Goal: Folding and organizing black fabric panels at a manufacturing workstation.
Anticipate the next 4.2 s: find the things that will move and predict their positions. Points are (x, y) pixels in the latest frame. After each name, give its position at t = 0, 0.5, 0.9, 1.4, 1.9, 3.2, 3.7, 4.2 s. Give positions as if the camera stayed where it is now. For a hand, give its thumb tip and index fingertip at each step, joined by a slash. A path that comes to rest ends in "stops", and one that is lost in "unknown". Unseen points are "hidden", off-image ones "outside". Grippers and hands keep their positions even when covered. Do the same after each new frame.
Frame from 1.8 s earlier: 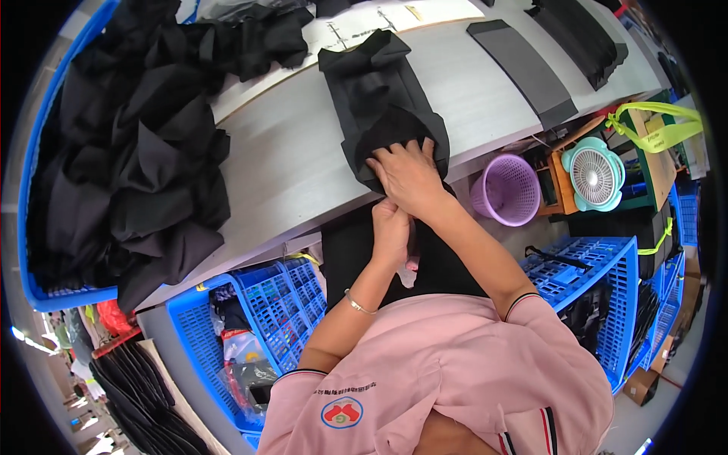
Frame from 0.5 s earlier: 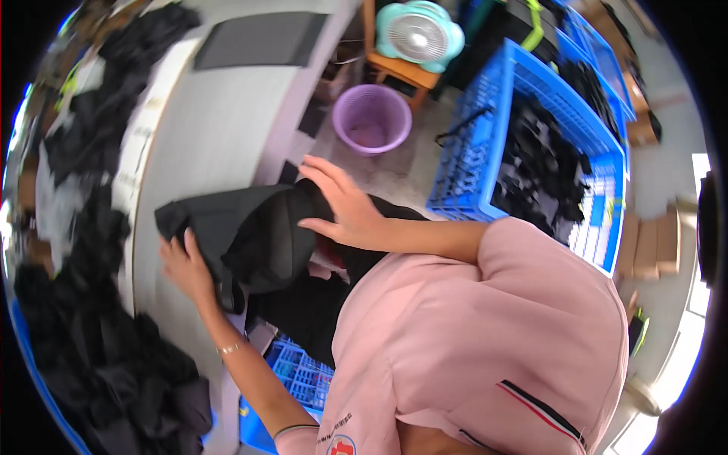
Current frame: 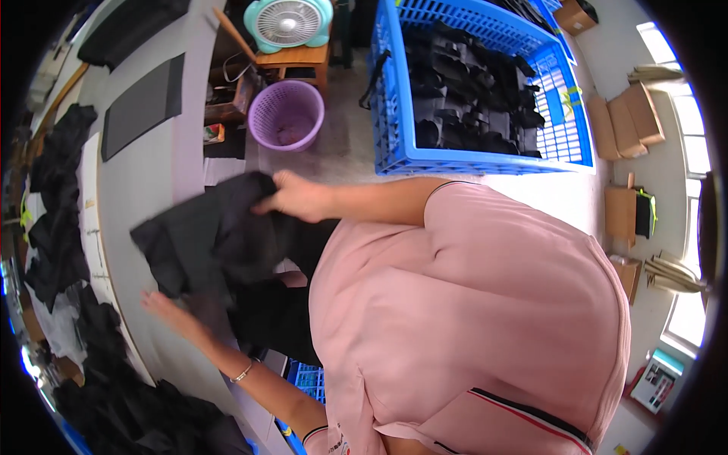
black fabric pouch with loop: (214, 237) (520, 86) hidden hidden hidden hidden hidden hidden
black fabric pouch with loop: hidden hidden hidden hidden (148, 420) (165, 287) (179, 334) (245, 314)
left hand: (162, 288)/(147, 286) (175, 278)/(164, 274) (187, 285)/(167, 289) (148, 347)/(137, 354) (155, 405)/(149, 407) (149, 334)/(147, 322) (150, 350)/(152, 343) (184, 336)/(189, 322)
right hand: (254, 213)/(247, 204) (531, 130)/(540, 111) (403, 83)/(404, 65) (170, 235)/(156, 231) (171, 242)/(156, 243) (208, 294)/(200, 291) (222, 268)/(207, 262) (206, 287)/(208, 297)

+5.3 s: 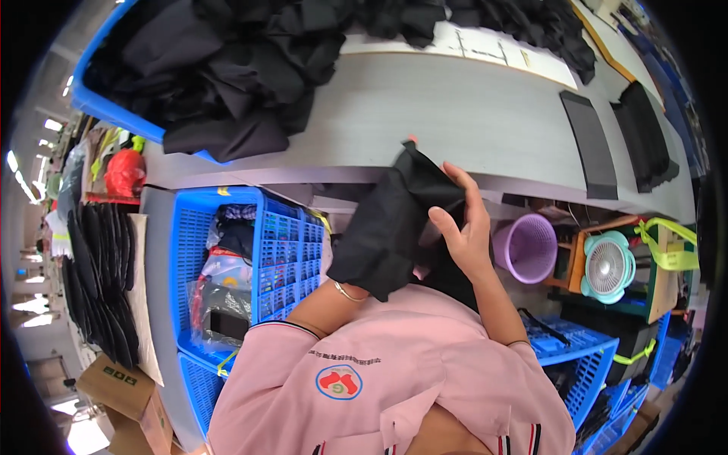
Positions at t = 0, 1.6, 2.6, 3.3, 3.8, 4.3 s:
black fabric pouch with loop: (392, 222) (422, 234) (458, 108) (480, 111) (475, 116) (468, 104)
left hand: (385, 295)/(389, 306) (434, 241)/(441, 233) (405, 113)/(398, 103) (465, 104)/(476, 107) (441, 127)/(437, 117) (446, 138)/(429, 117)
right hand: (432, 210)/(451, 167) (475, 220)/(472, 208) (495, 154)/(492, 146) (512, 149)/(501, 140) (513, 150)/(516, 148) (486, 156)/(495, 136)

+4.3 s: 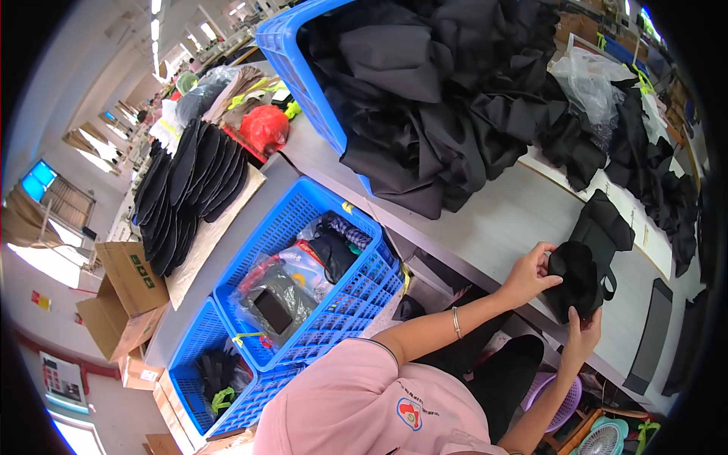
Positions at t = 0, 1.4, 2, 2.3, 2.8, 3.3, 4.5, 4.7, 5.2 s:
black fabric pouch with loop: (588, 256) (584, 249) (584, 249) (584, 249) (584, 249) (584, 249) (593, 288) (586, 302) (595, 316)
gray panel with black fabric ends: (653, 336) (646, 318) (596, 341) (583, 353) (548, 325) (541, 326) hidden hidden hidden
left hand: (557, 277)/(554, 251) outside/(486, 453) (568, 358)/(569, 377) (565, 379)/(569, 391) (539, 324)/(557, 341) (543, 330)/(551, 329) (548, 365)/(564, 369) (535, 356)/(568, 337) (552, 347)/(585, 335)
right hand: (576, 308)/(591, 293) (635, 335)/(643, 322) (568, 379)/(589, 355) (551, 398)/(567, 382) (528, 378)/(538, 384) (526, 379)/(542, 367) (556, 337)/(569, 322) (588, 333)/(582, 321) (595, 354)/(592, 330)

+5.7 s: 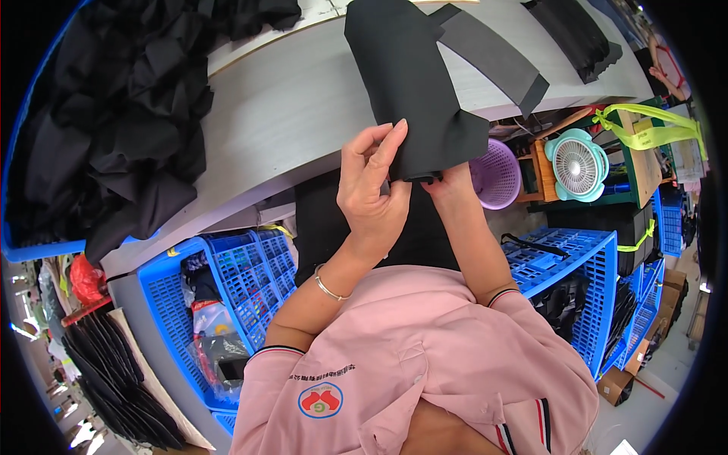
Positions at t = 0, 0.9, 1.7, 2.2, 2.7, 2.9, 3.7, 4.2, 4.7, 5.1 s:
black fabric pouch with loop: (412, 93) (387, 87) (368, 77) (374, 80) (353, 63) (368, 67) (371, 86) (365, 99) (371, 116) (363, 121)
left hand: (390, 170)/(404, 125) (350, 173)/(354, 152) (378, 165)/(383, 159) (337, 144)/(332, 134) (416, 96)/(418, 89) (416, 118)/(414, 112) (407, 102)/(406, 80) (387, 91)/(365, 62) (375, 101)/(378, 84) (371, 114)/(374, 99)
right hand: (443, 116)/(418, 108) (383, 142)/(379, 128) (354, 143)/(352, 126) (360, 144)/(364, 136) (365, 135)/(355, 110) (395, 144)/(390, 134) (379, 149)/(376, 145) (434, 174)/(449, 158) (423, 152)/(417, 140) (407, 168)/(403, 154)

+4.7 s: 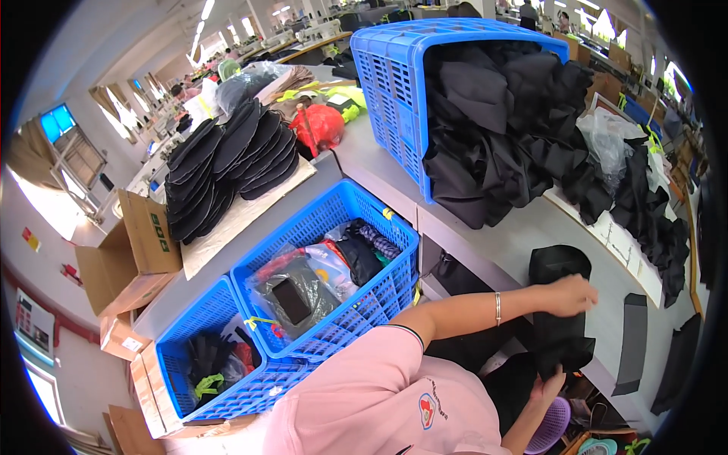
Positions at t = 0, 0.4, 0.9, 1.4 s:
black fabric pouch with loop: (559, 313) (552, 310) (545, 320) (568, 423)
left hand: (584, 307)/(591, 301) (569, 311)/(579, 306) (567, 294)/(570, 290) (567, 254)/(574, 242)
right hand: (557, 359)/(560, 351) (545, 356)/(550, 348) (539, 356)/(545, 347) outside

